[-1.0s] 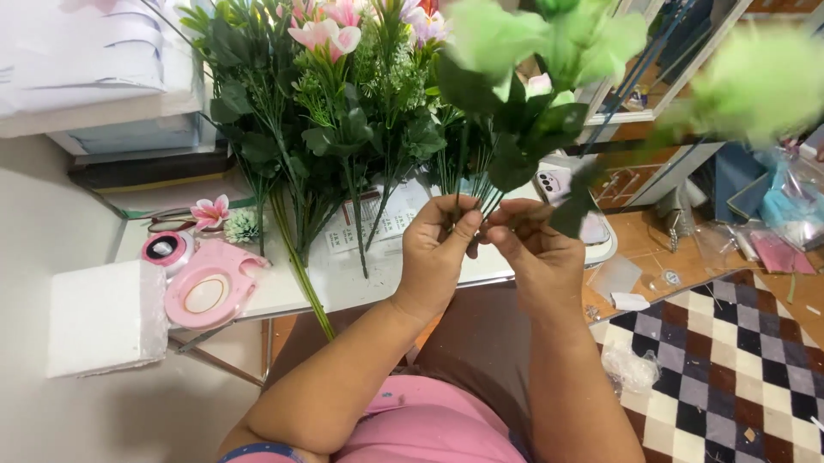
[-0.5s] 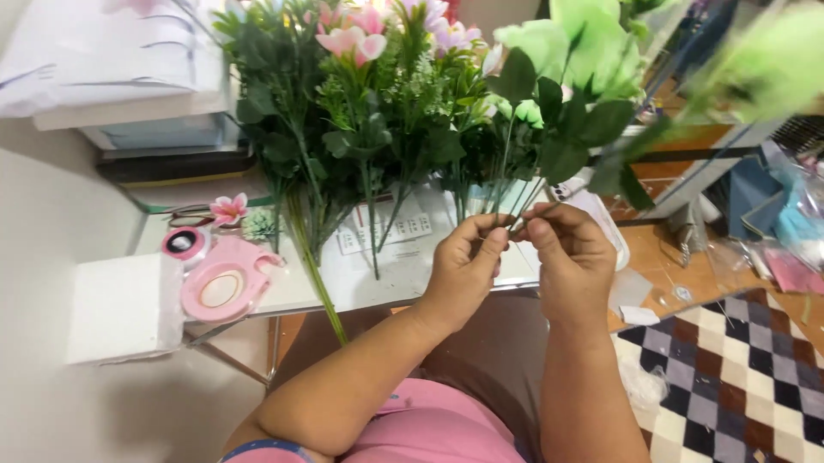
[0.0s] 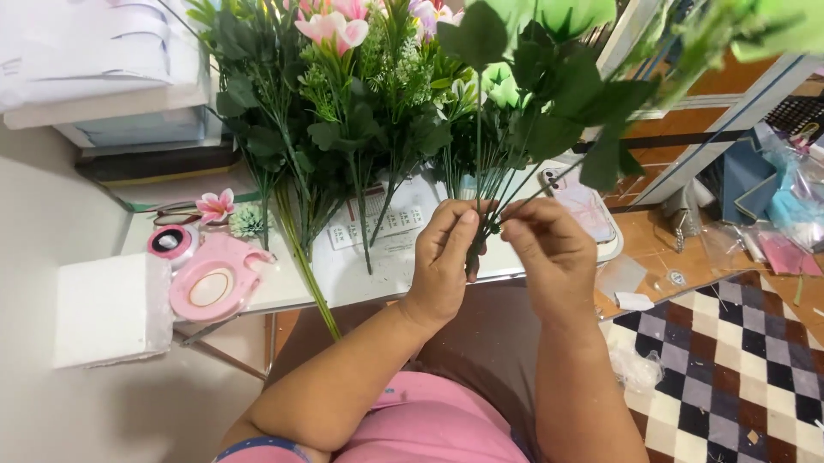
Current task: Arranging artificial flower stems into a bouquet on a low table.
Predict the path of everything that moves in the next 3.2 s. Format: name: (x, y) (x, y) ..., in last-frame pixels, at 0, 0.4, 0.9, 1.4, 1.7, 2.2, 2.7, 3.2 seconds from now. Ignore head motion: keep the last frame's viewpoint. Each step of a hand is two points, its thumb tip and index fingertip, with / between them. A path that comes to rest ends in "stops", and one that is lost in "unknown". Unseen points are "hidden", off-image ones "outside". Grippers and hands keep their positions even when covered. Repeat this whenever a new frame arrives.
bunch of large light green artificial roses: (543, 103) (548, 101) (578, 108) (587, 118) (588, 120) (429, 5) outside hidden
left hand: (468, 212)/(491, 209) (468, 215)/(487, 215) (479, 227)/(493, 226) (490, 241)/(503, 242) (487, 243)/(503, 250) (371, 158)/(391, 165) (223, 45)/(226, 28) (255, 67)/(235, 36)
right hand: (508, 222)/(514, 213) (480, 253)/(495, 238) (566, 197)/(560, 199) (611, 189)/(603, 183) (607, 196)/(598, 188) (583, 203)/(573, 187) (528, 207)/(519, 201) (516, 193)/(512, 192)

